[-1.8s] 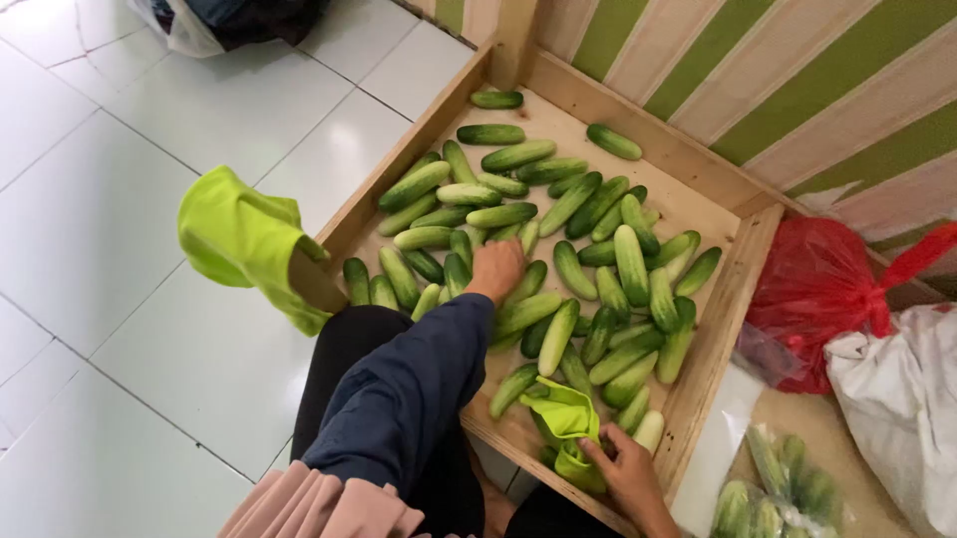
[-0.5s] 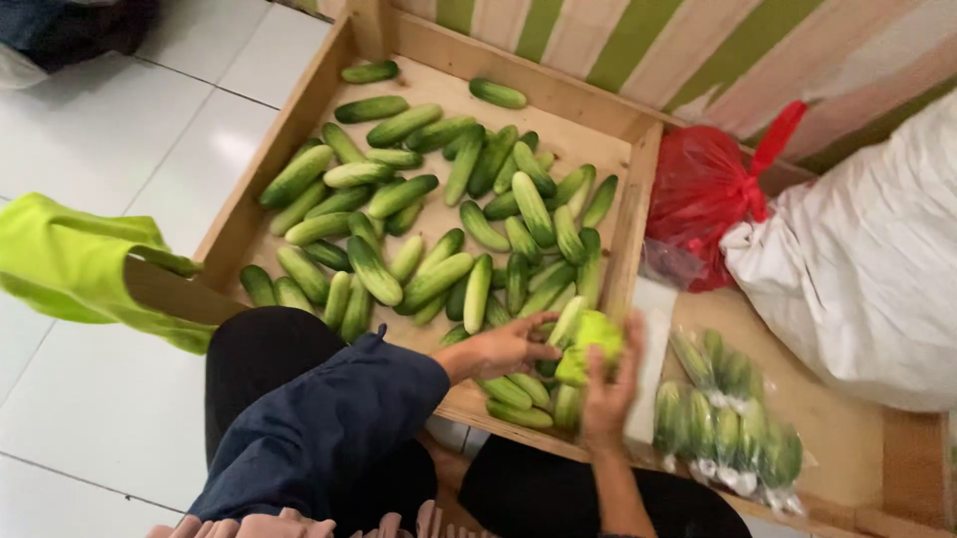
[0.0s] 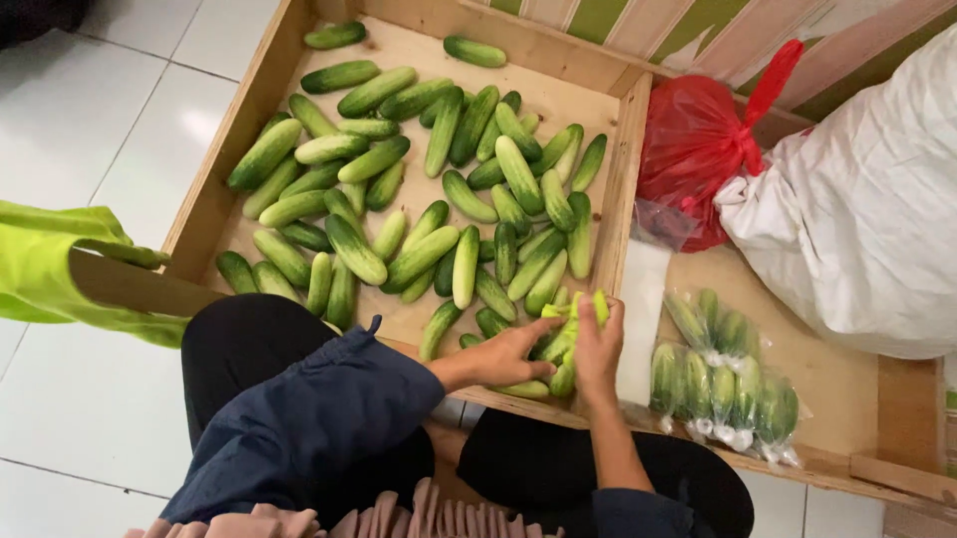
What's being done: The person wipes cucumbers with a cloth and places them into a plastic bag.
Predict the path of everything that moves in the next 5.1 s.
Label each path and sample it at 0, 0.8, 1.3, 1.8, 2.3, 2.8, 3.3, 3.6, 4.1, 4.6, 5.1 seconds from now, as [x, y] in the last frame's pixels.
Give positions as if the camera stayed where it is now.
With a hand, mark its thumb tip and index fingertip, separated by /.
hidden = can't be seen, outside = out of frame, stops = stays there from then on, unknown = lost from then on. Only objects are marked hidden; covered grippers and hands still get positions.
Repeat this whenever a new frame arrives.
small lime-green wiping cloth: [580, 317] [603, 318] [603, 310] [610, 312] [575, 323] [583, 314] [546, 320] [575, 315] [577, 322] [613, 339] [564, 375]
green cucumber with pale end: [556, 345] [571, 350] [559, 346] [565, 338] [532, 351] [539, 354] [530, 348] [550, 352] [555, 361] [570, 370] [556, 360]
left hand: [556, 369]/[568, 321] [565, 353]/[571, 341] [559, 367]/[565, 326] [559, 359]/[571, 318] [545, 327]/[553, 332] [554, 338]/[567, 317] [553, 369]/[556, 331] [550, 376]/[559, 325] [543, 386]/[568, 338] [555, 386]/[589, 347] [523, 359]/[563, 342]
right hand: [579, 298]/[587, 303] [636, 300]/[635, 299] [593, 297]/[600, 291] [629, 296]/[625, 299] [542, 319]/[553, 290] [560, 305]/[567, 300] [537, 318]/[552, 306] [595, 300]/[584, 303] [585, 307]/[575, 303] [643, 308]/[630, 306] [576, 328]/[570, 343]

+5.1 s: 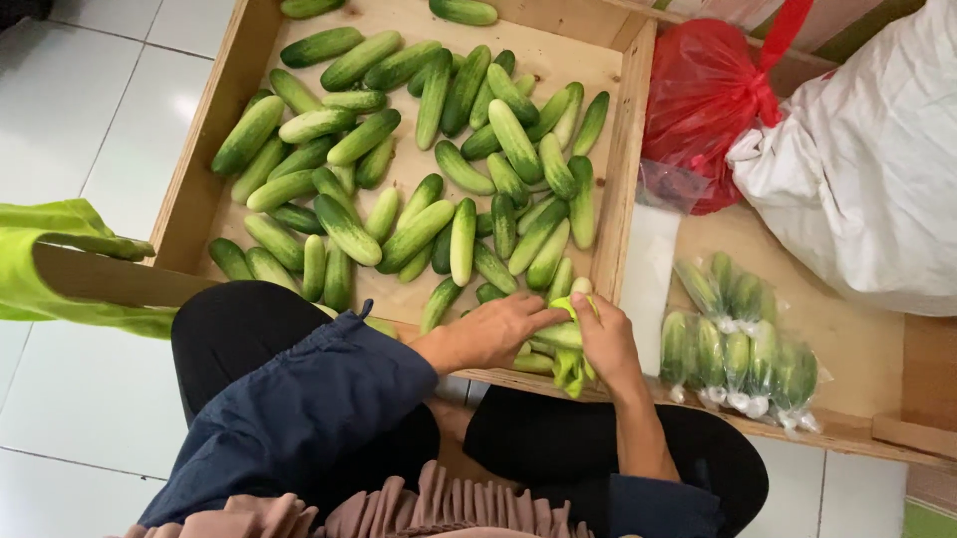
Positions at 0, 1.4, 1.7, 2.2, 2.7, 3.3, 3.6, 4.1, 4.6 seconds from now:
small lime-green wiping cloth: [570, 347] [542, 274] [588, 273] [552, 282] [544, 294] [574, 292] [550, 270] [544, 273] [529, 280]
green cucumber with pale end: [559, 333] [521, 325] [558, 315] [523, 314] [521, 325] [534, 317] [536, 339] [519, 326] [542, 281]
left hand: [526, 333]/[567, 314] [539, 276]/[548, 290] [572, 323]/[567, 289] [544, 274]/[556, 271] [531, 290]/[543, 277] [540, 292]/[548, 257] [550, 308]/[560, 282] [528, 273]/[542, 279] [524, 247]/[543, 254]
right hand: [580, 299]/[576, 314] [536, 291]/[545, 255] [613, 264]/[601, 259] [534, 286]/[522, 263] [533, 297]/[559, 263] [581, 283]/[612, 251] [572, 267]/[563, 248] [535, 289]/[538, 255] [511, 304]/[512, 272]

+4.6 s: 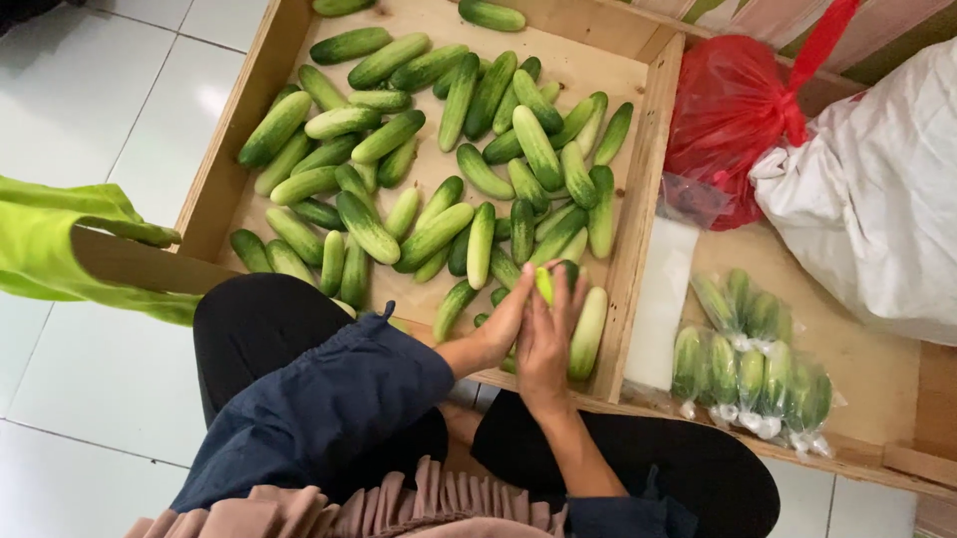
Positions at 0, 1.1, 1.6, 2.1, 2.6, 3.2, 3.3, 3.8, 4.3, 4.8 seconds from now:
small lime-green wiping cloth: [546, 285] [561, 297] [579, 300] [591, 289] [551, 283] [589, 281] [565, 280] [581, 280] [574, 292] [569, 287]
green cucumber with pale end: [559, 287] [536, 336] [543, 336] [567, 313] [533, 317] [553, 326] [541, 326] [550, 320] [563, 321] [553, 317]
left hand: [544, 252]/[561, 260] [555, 288]/[571, 309] [561, 295]/[570, 327] [569, 306]/[569, 290] [535, 297]/[543, 305] [550, 299]/[565, 327] [544, 293]/[554, 324] [551, 292]/[557, 303] [550, 314]/[564, 300] [541, 301]/[560, 287]
right hand: [526, 308]/[529, 276] [546, 296]/[561, 283] [585, 300]/[580, 291] [613, 279]/[593, 298] [544, 292]/[548, 276] [612, 288]/[594, 288] [559, 294]/[562, 279] [575, 294]/[580, 265] [593, 288]/[578, 313] [580, 282]/[568, 297]

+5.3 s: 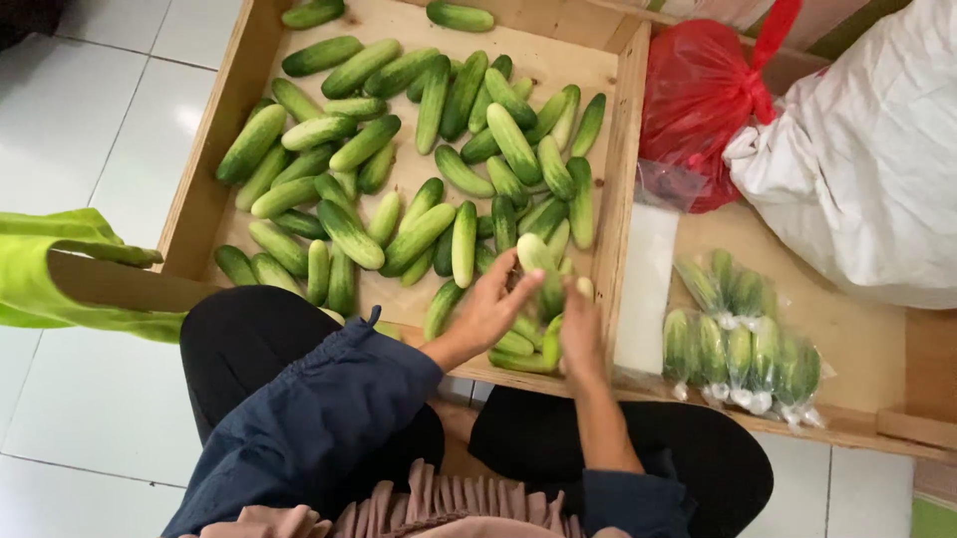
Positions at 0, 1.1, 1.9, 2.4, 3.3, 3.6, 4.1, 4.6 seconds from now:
small lime-green wiping cloth: [553, 341] [529, 288] [521, 292] [525, 290] [512, 303] [546, 280] [536, 285] [531, 307]
green cucumber with pale end: [540, 271] [514, 321] [509, 322] [509, 320] [502, 322] [526, 323] [520, 324] [518, 326]
left hand: [548, 279]/[541, 256] [529, 294]/[538, 300] [521, 282]/[530, 299] [512, 263]/[527, 285] [513, 279]/[528, 292] [541, 290]/[536, 276] [521, 283]/[526, 267] [527, 284]/[522, 281]
right hand: [563, 279]/[544, 311] [520, 302]/[534, 266] [513, 306]/[521, 275] [513, 307]/[525, 273] [493, 320]/[510, 282] [553, 283]/[547, 274] [542, 290]/[543, 278] [537, 293]/[539, 279]

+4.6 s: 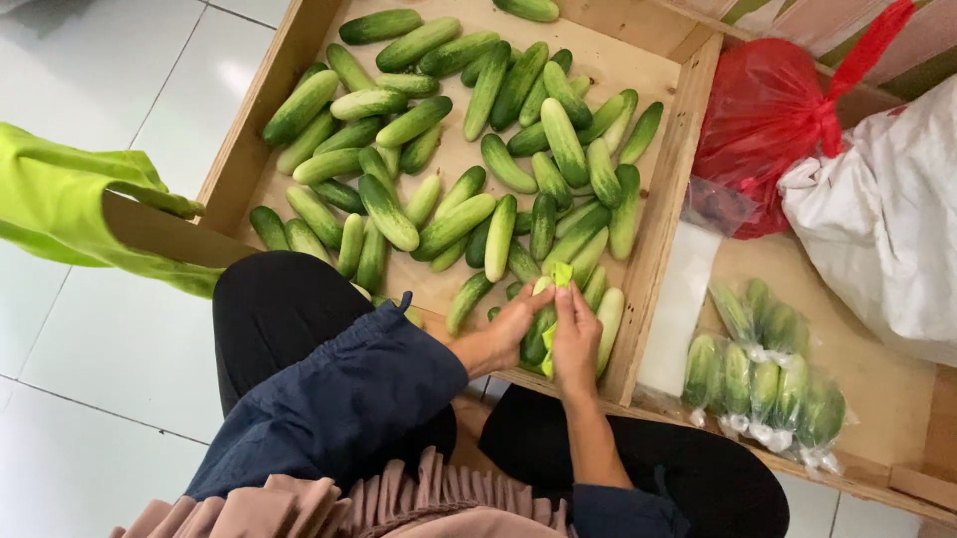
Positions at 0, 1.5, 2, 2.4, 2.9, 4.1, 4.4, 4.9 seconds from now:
small lime-green wiping cloth: [556, 306] [542, 322] [538, 323] [567, 312] [556, 320] [527, 332] [534, 315] [535, 312]
green cucumber with pale end: [538, 323] hidden [535, 312] [548, 324] [542, 334] [529, 315] [539, 298] [533, 317]
left hand: [554, 282]/[547, 278] [545, 273]/[554, 279] [549, 264]/[559, 284] [563, 286]/[570, 281] [556, 295]/[560, 281] [538, 253]/[556, 274] [514, 248]/[557, 260] [513, 269]/[531, 272]
right hand: [565, 292]/[567, 279] [542, 311]/[558, 281] [523, 317]/[541, 281] [581, 293]/[593, 278] [567, 288]/[570, 260] [532, 303]/[529, 274] [515, 319]/[517, 290] [559, 287]/[551, 275]

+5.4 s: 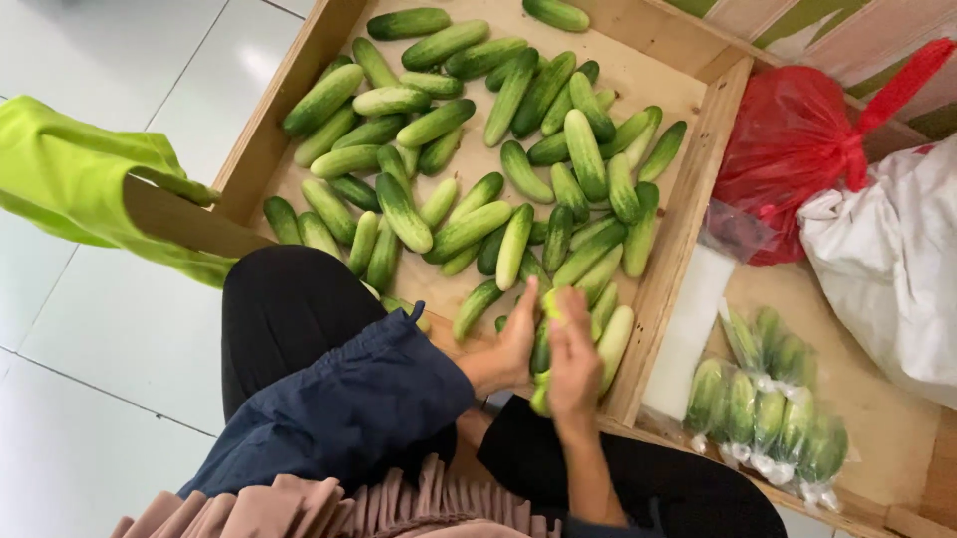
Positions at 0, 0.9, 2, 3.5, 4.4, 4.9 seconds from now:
small lime-green wiping cloth: [547, 344] [580, 323] [548, 335] [596, 367] [551, 368] [556, 331]
green cucumber with pale end: [543, 341] [565, 335] [566, 315] [574, 357] [607, 327] [717, 386]
left hand: [549, 263]/[554, 296] [578, 306]/[586, 276] [553, 286]/[571, 298] [594, 319]/[598, 361] [624, 294]/[615, 296] [665, 360]/[677, 341]
right hand: [552, 322]/[560, 293] [600, 309]/[609, 285] [540, 334]/[554, 303] [645, 329]/[619, 320] [623, 323]/[627, 307] [732, 365]/[736, 359]

